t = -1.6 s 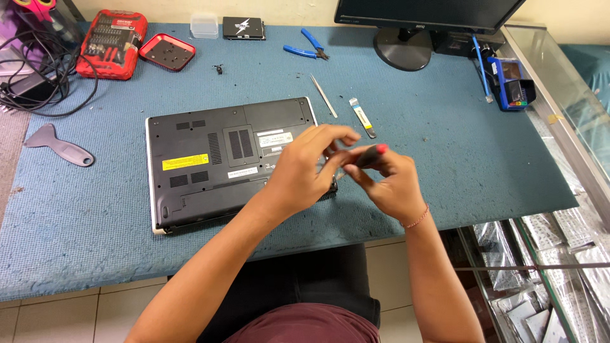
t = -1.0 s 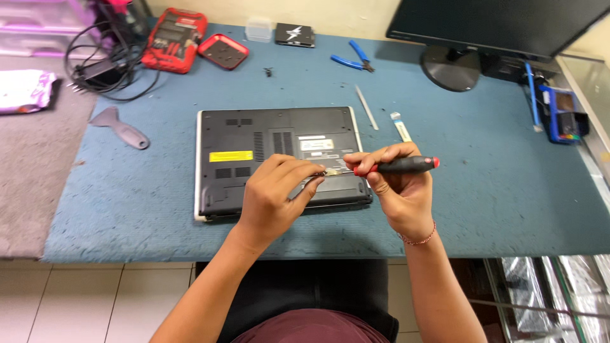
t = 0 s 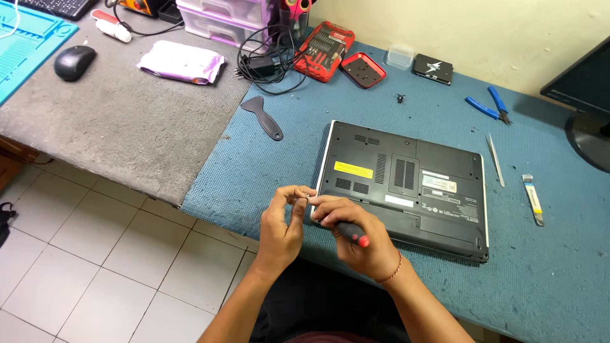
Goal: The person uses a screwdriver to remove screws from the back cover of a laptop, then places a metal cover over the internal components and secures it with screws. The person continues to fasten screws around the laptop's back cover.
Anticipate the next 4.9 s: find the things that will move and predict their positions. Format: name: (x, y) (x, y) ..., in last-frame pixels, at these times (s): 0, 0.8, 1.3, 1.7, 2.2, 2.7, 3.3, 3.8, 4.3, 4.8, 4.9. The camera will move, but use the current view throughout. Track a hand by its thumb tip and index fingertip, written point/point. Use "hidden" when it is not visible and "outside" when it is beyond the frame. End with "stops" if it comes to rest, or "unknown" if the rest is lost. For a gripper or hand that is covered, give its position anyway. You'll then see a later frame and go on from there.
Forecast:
red and black screwdriver: (344, 227) (364, 223) (365, 223) (363, 224) (355, 196) (342, 196) (329, 185) (326, 180) (325, 187) (320, 189) (320, 187)
left hand: (303, 197)/(306, 200) (289, 187)/(294, 190) (296, 187)/(302, 190) (299, 190)/(306, 189) (314, 222)/(308, 202) (307, 219)/(310, 202) (346, 185)/(336, 172) (329, 176)/(335, 175) (327, 173)/(333, 173) (320, 174)/(330, 170) (319, 171)/(332, 161)
right hand: (319, 218)/(321, 223) (347, 221)/(364, 223) (347, 220)/(364, 223) (336, 231)/(373, 219) (334, 206)/(356, 188) (322, 208)/(341, 188) (326, 190)/(331, 181) (313, 207)/(314, 196) (314, 204)/(316, 196) (310, 200)/(315, 166) (319, 199)/(314, 179)

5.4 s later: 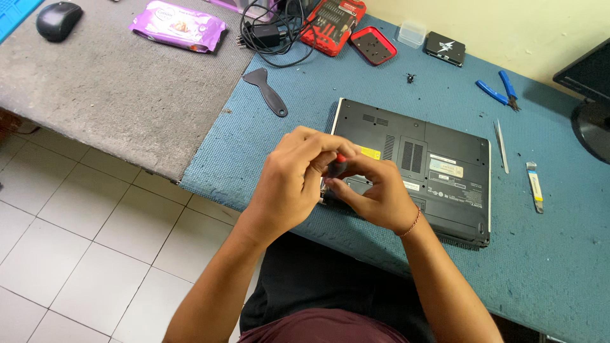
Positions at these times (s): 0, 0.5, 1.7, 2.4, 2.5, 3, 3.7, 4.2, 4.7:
red and black screwdriver: (335, 169) (331, 171) (346, 173) (407, 178) (431, 182) (482, 203) (508, 213) (493, 170) (478, 171)
left hand: (338, 148)/(351, 154) (336, 150)/(346, 159) (339, 193)/(335, 176) (354, 190)/(354, 192) (350, 185)/(350, 185) (381, 176)/(380, 178) (407, 181)/(409, 177) (425, 223)/(422, 181) (420, 221)/(414, 190)
right hand: (331, 181)/(333, 172) (325, 182)/(329, 174) (337, 184)/(348, 167) (389, 187)/(415, 169) (412, 184)/(441, 173) (474, 204)/(503, 201) (500, 217)/(525, 213) (485, 172)/(507, 160) (466, 173)/(487, 160)

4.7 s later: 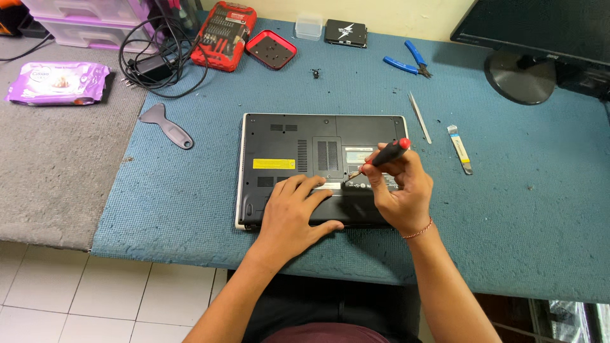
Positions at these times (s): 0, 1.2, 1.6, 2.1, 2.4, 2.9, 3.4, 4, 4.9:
red and black screwdriver: (377, 160) (364, 155) (368, 152) (363, 151) (366, 148) (365, 158) stops
left hand: (342, 222)/(329, 193) (380, 155)/(384, 140) (381, 141)/(402, 129) (374, 132)/(380, 137) (373, 149)/(388, 134) (367, 153)/(400, 152) (372, 148)/(380, 153) (375, 144)/(383, 149) (379, 158)/(389, 126)
right hand: (368, 165)/(383, 147) (352, 166)/(358, 155) (358, 167)/(358, 157) (351, 171)/(354, 165) (347, 180)/(358, 167) (354, 175)/(359, 164) (352, 176)/(362, 169) (351, 172)/(356, 171) (352, 173)/(362, 161)

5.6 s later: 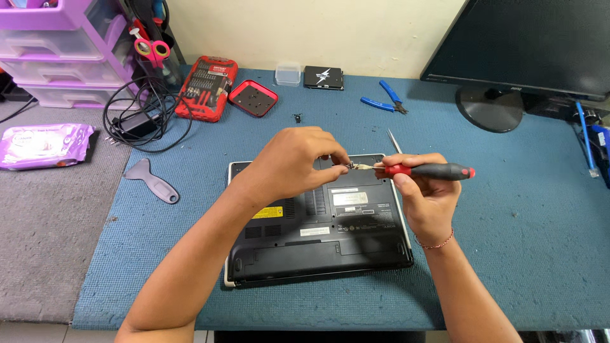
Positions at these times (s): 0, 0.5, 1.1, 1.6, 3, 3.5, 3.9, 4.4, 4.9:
red and black screwdriver: (408, 171) (399, 181) (426, 205) (431, 205) (444, 203) (440, 210) (440, 213) (442, 215) (445, 215)
left hand: (343, 171)/(344, 166) (352, 165)/(348, 165) (354, 145)/(357, 152) (356, 148)/(357, 152) (360, 160)/(351, 153) (355, 173)/(348, 165) (352, 173)/(348, 165) (353, 173)/(352, 168) (363, 176)/(355, 168)
right hand: (396, 174)/(406, 165) (376, 181)/(387, 178) (409, 203)/(427, 207) (416, 203)/(435, 204) (435, 205)/(454, 201) (431, 213)/(450, 206) (433, 218)/(453, 210) (440, 220)/(458, 211) (442, 219)/(461, 211)

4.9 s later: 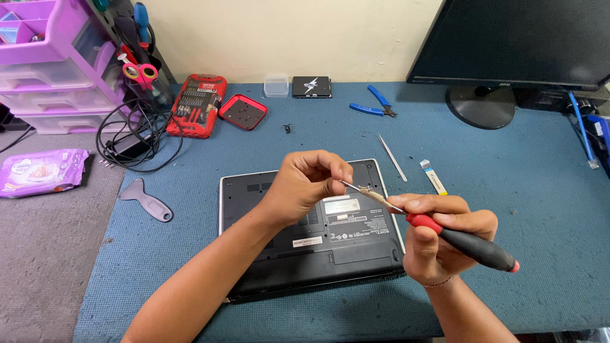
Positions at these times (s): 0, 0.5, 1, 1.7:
red and black screwdriver: (429, 224) (431, 223) (432, 214) (365, 208)
left hand: (346, 187)/(339, 180) (349, 185)/(339, 179) (347, 179)/(338, 176) (245, 159)/(248, 176)
right hand: (426, 229)/(444, 219) (428, 227)/(447, 217) (425, 219)/(445, 208) (355, 212)/(365, 203)

